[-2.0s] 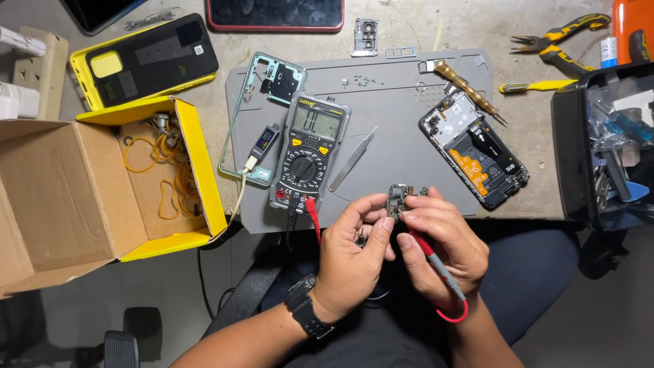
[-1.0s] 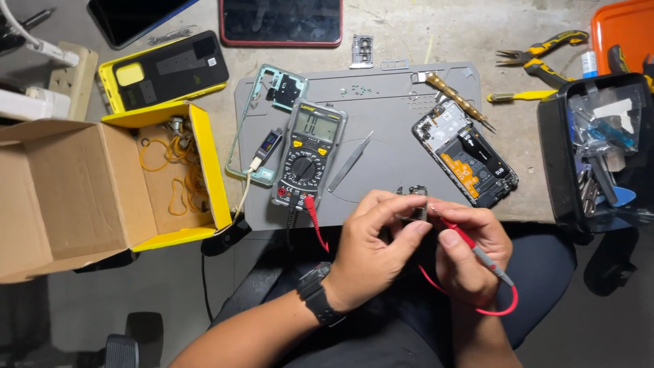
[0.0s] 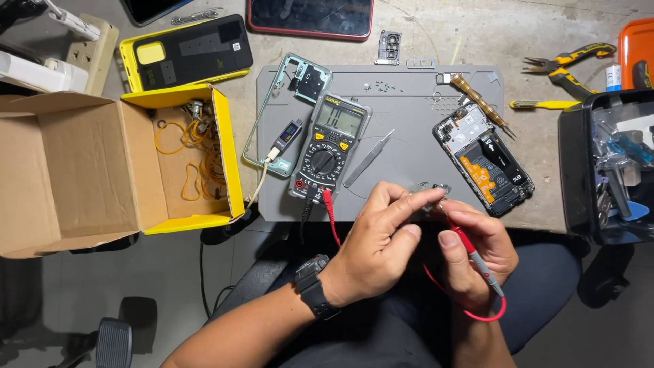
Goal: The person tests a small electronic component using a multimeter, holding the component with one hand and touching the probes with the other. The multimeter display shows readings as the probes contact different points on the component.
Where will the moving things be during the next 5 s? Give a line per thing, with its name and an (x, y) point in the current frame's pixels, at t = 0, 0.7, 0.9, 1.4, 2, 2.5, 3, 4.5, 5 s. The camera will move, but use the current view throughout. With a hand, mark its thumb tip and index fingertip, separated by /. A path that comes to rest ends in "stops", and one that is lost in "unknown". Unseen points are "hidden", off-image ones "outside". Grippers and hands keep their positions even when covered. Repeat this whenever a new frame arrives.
small phone circuit board: (434, 198) (415, 195) (413, 191) (411, 200) (424, 198) (433, 202) (431, 205) (421, 207) (422, 210)
red multimeter probe: (474, 255) (467, 253) (466, 251) (452, 256) (463, 259) (461, 252) (460, 256) (460, 261) (474, 262)
left hand: (410, 227)/(439, 193) (411, 216)/(418, 201) (409, 213)/(422, 202) (397, 221)/(410, 197) (404, 226)/(421, 204) (408, 246)/(437, 206) (424, 228)/(428, 218) (415, 222)/(429, 190) (407, 224)/(432, 190)
right hand: (445, 236)/(454, 218) (436, 229)/(445, 215) (439, 229)/(447, 214) (422, 233)/(432, 217) (438, 230)/(446, 216) (424, 223)/(445, 209) (426, 220)/(444, 218) (443, 235)/(440, 217) (452, 228)/(457, 221)

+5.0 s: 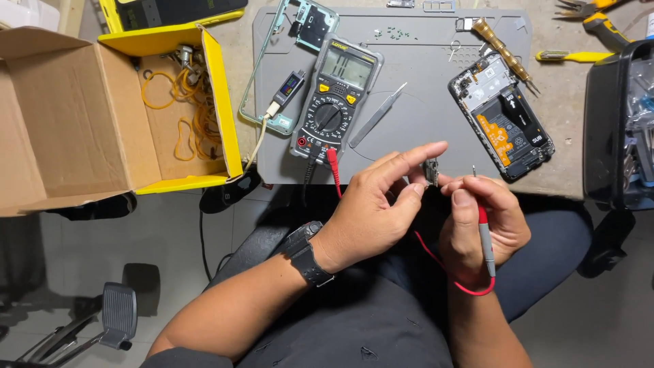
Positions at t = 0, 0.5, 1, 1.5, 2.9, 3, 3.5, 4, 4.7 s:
red multimeter probe: (483, 227) (477, 222) (472, 224) (471, 224) (466, 224) stops
left hand: (414, 186)/(444, 148) (414, 185)/(441, 148) (416, 182)/(440, 146) (418, 181)/(441, 147) (411, 186)/(429, 145) stops
right hand: (462, 191)/(468, 183) (461, 203)/(471, 184) (454, 207)/(461, 189) (453, 207)/(461, 189) (442, 204)/(449, 188) (443, 202)/(448, 187) (442, 203)/(445, 190) stops

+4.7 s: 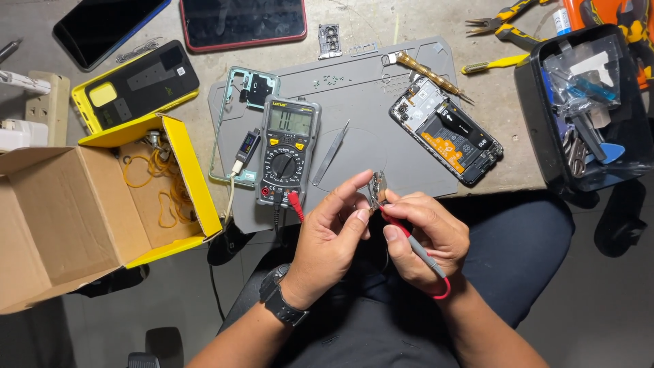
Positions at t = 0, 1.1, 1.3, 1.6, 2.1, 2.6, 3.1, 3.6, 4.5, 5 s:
red multimeter probe: (412, 239) (411, 236) (410, 236) (410, 236) (410, 236) (410, 237) (412, 238) (410, 237) (418, 241) (430, 240)
right hand: (386, 225)/(387, 212) (385, 222)/(386, 211) (385, 221)/(386, 210) (386, 221)/(385, 210) (386, 221)/(385, 210) (385, 221)/(384, 210) (386, 222)/(386, 212) (385, 221)/(386, 211) (387, 223)/(392, 210) (400, 221)/(407, 204)

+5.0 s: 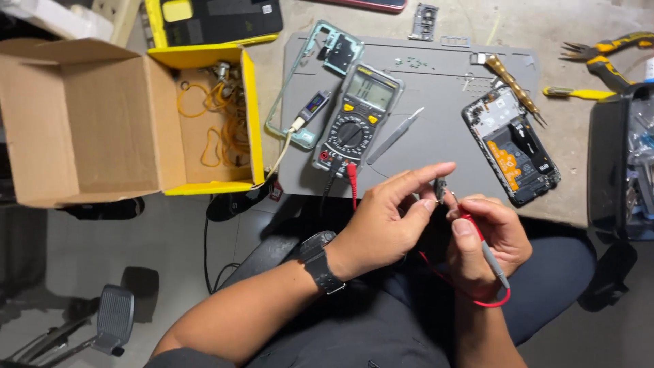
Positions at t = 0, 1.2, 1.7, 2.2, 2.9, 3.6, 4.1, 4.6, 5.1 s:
small phone circuit board: (440, 189) (438, 190) (436, 190) (439, 191) (455, 184) stops

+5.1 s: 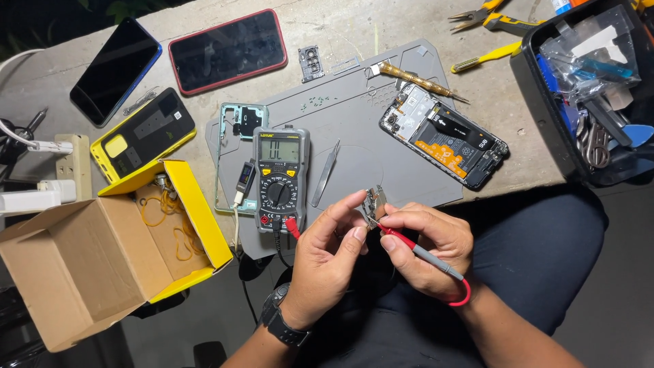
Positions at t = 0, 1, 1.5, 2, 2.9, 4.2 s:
red multimeter probe: (416, 248) (416, 249) (418, 249) (419, 246) (423, 247) (437, 250)
right hand: (385, 236)/(383, 224) (384, 236)/(382, 224) (385, 236)/(383, 224) (386, 233)/(384, 222) (393, 234)/(390, 220) (410, 232)/(411, 218)

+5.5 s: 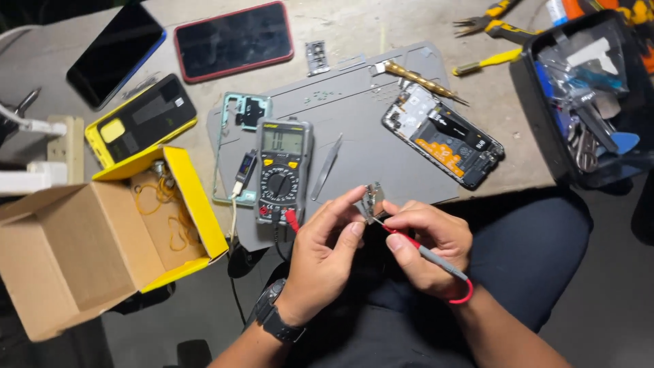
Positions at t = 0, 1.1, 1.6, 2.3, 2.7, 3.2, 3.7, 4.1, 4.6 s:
red multimeter probe: (422, 250) (441, 249) (438, 248) (428, 251) (423, 250) (418, 247) stops
left hand: (359, 224)/(363, 190) (365, 226)/(379, 190) (362, 226)/(373, 191) (362, 227)/(367, 193) stops
right hand: (391, 235)/(387, 226) (412, 231)/(409, 218) (411, 233)/(407, 218) (397, 235)/(391, 224) (392, 235)/(390, 227) (387, 234)/(385, 222) stops

